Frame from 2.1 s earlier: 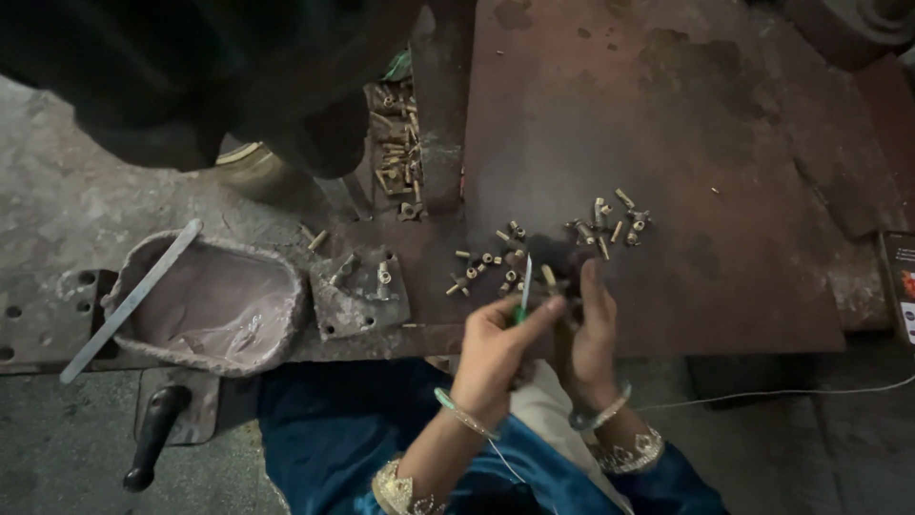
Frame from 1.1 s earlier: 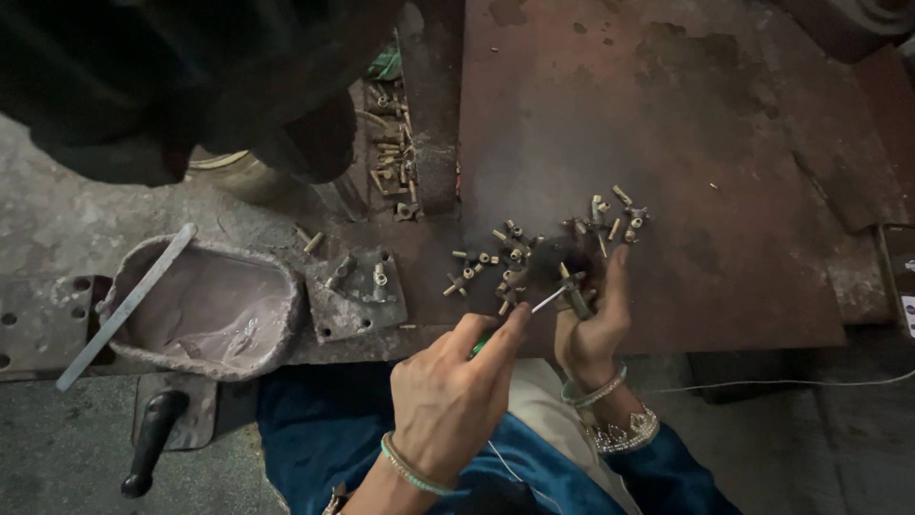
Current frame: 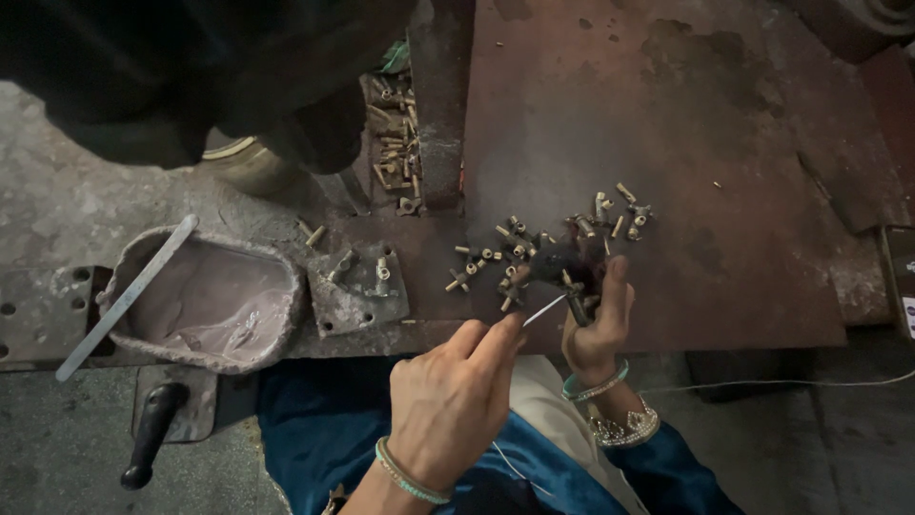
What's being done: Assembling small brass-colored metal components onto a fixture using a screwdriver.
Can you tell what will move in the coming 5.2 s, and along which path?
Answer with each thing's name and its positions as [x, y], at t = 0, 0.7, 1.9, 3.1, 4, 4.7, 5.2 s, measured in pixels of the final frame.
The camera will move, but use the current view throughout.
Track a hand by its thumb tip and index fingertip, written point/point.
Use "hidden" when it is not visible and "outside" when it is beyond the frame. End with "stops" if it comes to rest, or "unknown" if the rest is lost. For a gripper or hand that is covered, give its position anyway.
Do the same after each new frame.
left hand: [519, 347]/[515, 318] [514, 351]/[500, 322] [503, 381]/[513, 332] [510, 367]/[510, 332] [518, 360]/[500, 344] [522, 354]/[498, 354] [491, 372]/[502, 331]
right hand: [584, 282]/[619, 261] [588, 284]/[623, 259] [584, 274]/[624, 249] [579, 268]/[616, 242] [586, 274]/[618, 249] [582, 275]/[611, 249] [583, 273]/[615, 242]

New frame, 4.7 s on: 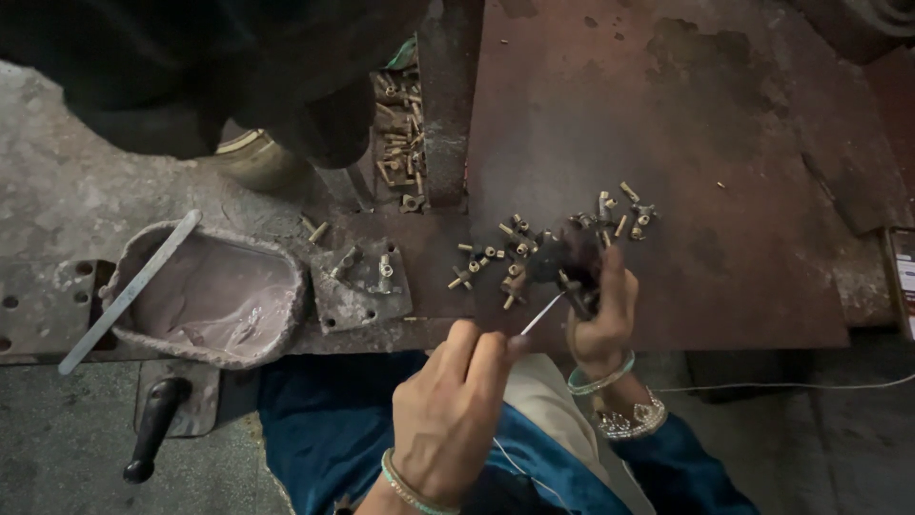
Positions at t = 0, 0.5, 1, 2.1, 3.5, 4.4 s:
green-handled screwdriver: [520, 336] [514, 332] [514, 340] [517, 334] [554, 275] [552, 269]
left hand: [526, 353]/[502, 352] [494, 370]/[507, 329] [501, 367]/[503, 337] [519, 352]/[503, 325] [553, 294]/[537, 283] [562, 277]/[551, 267]
right hand: [587, 274]/[616, 248] [587, 271]/[620, 241] [585, 272]/[622, 240] [586, 268]/[622, 237] [599, 265]/[575, 245] [612, 251]/[575, 230]

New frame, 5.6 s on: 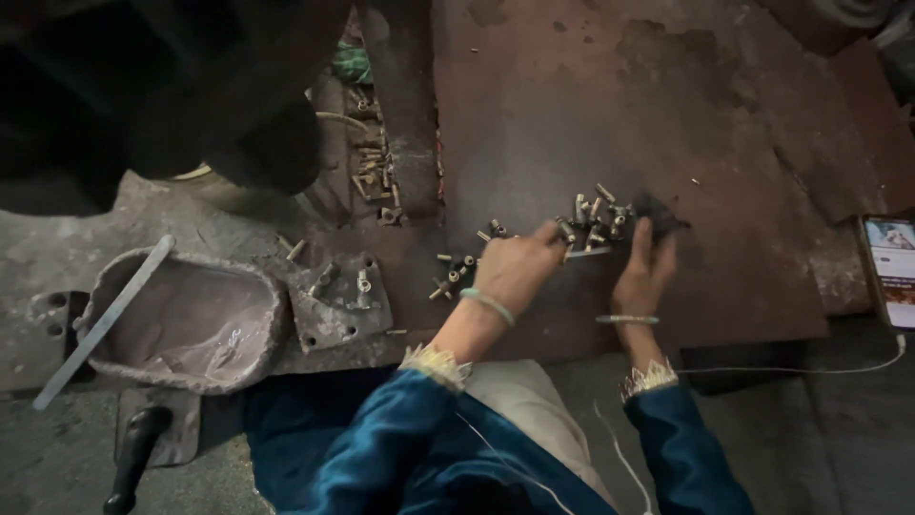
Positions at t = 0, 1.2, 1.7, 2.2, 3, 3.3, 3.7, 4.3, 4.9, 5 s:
green-handled screwdriver: [569, 255] [489, 279] [518, 310] [506, 311] [505, 316] [509, 318] [505, 329] [515, 327] [511, 328] [506, 332]
dark cloth rag: [655, 216] [529, 250] [548, 244] [543, 247] [541, 249] [543, 247] [547, 246] stops
small brass valve: hidden [540, 284] [569, 276] [565, 280] [562, 281] [566, 281] [567, 276] stops
left hand: [543, 259]/[550, 256] [537, 295]/[537, 289] [502, 346]/[515, 300] [491, 349]/[510, 305] [495, 354]/[507, 310] [502, 351]/[505, 317] [519, 351]/[492, 314] [512, 338]/[495, 304] [510, 341]/[502, 324] [518, 351]/[495, 325]
right hand: [647, 224]/[641, 217] [591, 259]/[551, 249] [610, 231]/[551, 230] [604, 234]/[541, 236] [599, 239]/[552, 238] [597, 244]/[577, 222] [601, 238]/[575, 224] [607, 233]/[570, 219] [611, 223]/[570, 216] [611, 223]/[571, 216]

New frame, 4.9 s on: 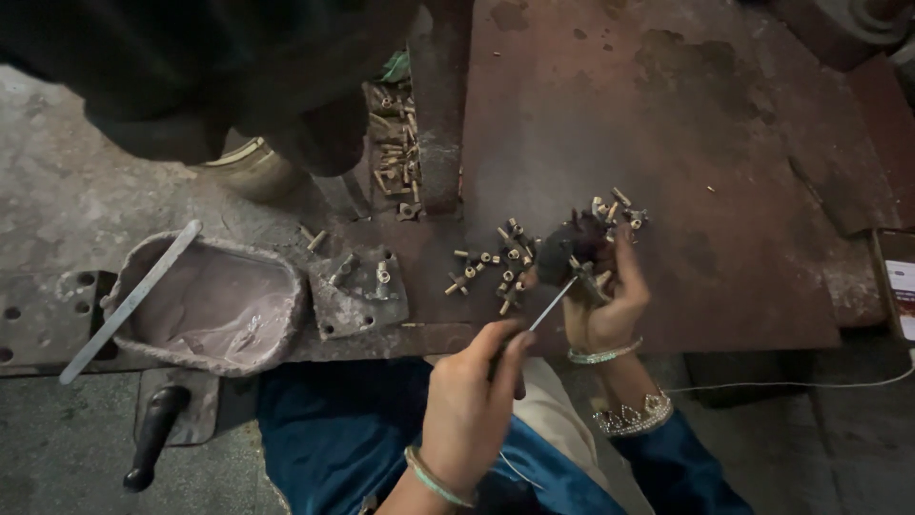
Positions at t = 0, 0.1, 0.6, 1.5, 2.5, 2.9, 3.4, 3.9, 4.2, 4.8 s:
green-handled screwdriver: [528, 332] [523, 336] [521, 336] [519, 325] [518, 328] [539, 287] [554, 249] [558, 260] [576, 268] [498, 282]
dark cloth rag: [568, 248] [565, 247] [565, 247] [570, 246] [568, 246] [558, 250] [613, 232] [674, 185] [694, 228] [543, 273]
left hand: [527, 345]/[519, 328] [535, 355]/[513, 328] [535, 351]/[510, 327] [519, 345]/[499, 337] [520, 347]/[503, 339] [547, 307]/[531, 289] [545, 269]/[538, 243] [543, 280]/[552, 266] [549, 276]/[567, 260] [538, 301]/[532, 294]
right hand: [629, 233]/[589, 225] [629, 234]/[590, 225] [616, 239]/[588, 225] [612, 240]/[585, 226] [627, 236]/[589, 226] [594, 243]/[554, 239] [656, 226]/[631, 213] [654, 185]/[653, 180] [683, 234]/[685, 221] [582, 282]/[563, 261]

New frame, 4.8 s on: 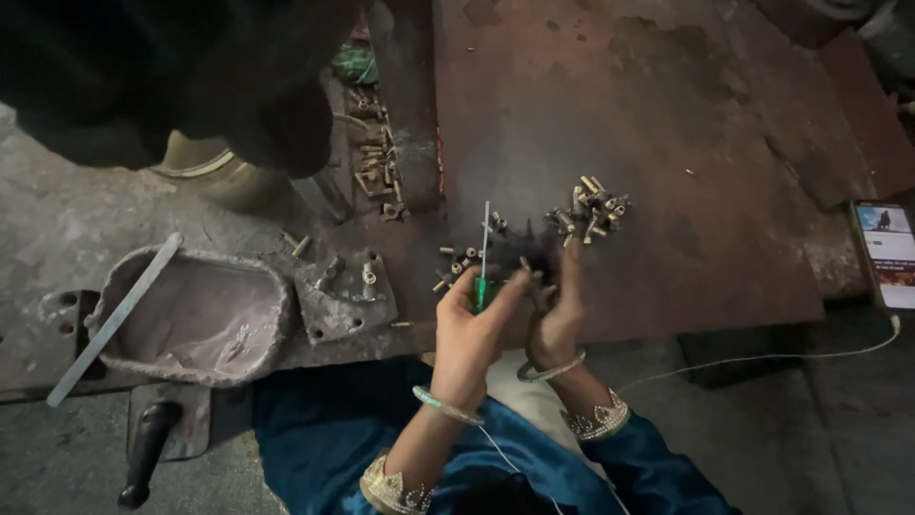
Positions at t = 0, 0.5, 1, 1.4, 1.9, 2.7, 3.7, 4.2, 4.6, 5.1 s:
green-handled screwdriver: [483, 265] [487, 272] [490, 300] [478, 303] [489, 298] [488, 313] [479, 311] [474, 310] [485, 320] [478, 323]
dark cloth rag: [529, 255] [525, 244] [515, 245] [514, 243] [515, 242] [526, 236] [518, 237] stops
left hand: [523, 281]/[517, 275] [509, 286]/[508, 274] [476, 331]/[487, 292] [454, 337]/[480, 291] [464, 347]/[481, 295] [495, 334]/[477, 310] [471, 338]/[470, 306] [450, 356]/[472, 300] [495, 341]/[473, 311] [481, 339]/[462, 311]
right hand: [567, 261]/[548, 242] [589, 238]/[531, 235] [590, 221]/[521, 226] [587, 219]/[515, 228] [581, 224]/[527, 221] [586, 220]/[538, 231] [575, 214]/[525, 220] [570, 214]/[515, 224] [555, 226]/[527, 219] [533, 249]/[557, 208]

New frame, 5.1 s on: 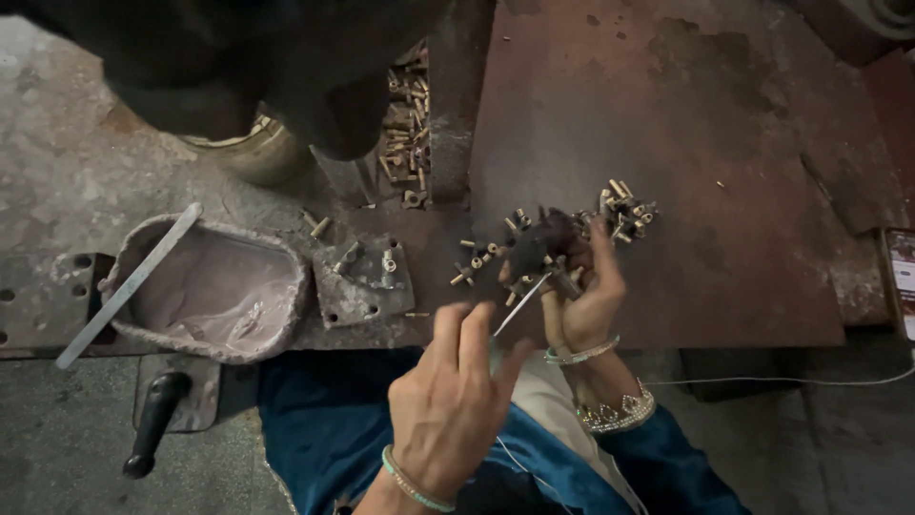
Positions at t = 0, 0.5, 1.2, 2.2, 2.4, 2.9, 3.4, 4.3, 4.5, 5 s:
green-handled screwdriver: [500, 328] [505, 326] [505, 320] [552, 287] [572, 265] [598, 207] [479, 261] [496, 298] [497, 298] [515, 294]
dark cloth rag: [542, 240] [543, 240] [547, 239] [538, 253] [557, 249] [639, 179] [690, 186] [530, 256] [529, 254] [550, 242]
small brass valve: [463, 273] [463, 273] [463, 273] [463, 273] [463, 273] [463, 273] [488, 280] [531, 291] [532, 287] [573, 276]
left hand: [502, 344]/[485, 314] [503, 344]/[487, 324] [500, 339]/[488, 313] [548, 305]/[537, 267] [562, 288]/[554, 265] [588, 220]/[579, 210] [483, 276]/[467, 271] [529, 299]/[532, 303] [529, 299]/[532, 302] [518, 318]/[509, 288]
right hand: [556, 256]/[585, 217] [606, 231]/[575, 216] [545, 252]/[579, 209] [579, 247]/[554, 256] [603, 242]/[569, 239] [640, 170]/[642, 183] [710, 197]/[698, 180] [565, 267]/[541, 261] [570, 282]/[566, 254] [624, 235]/[547, 234]

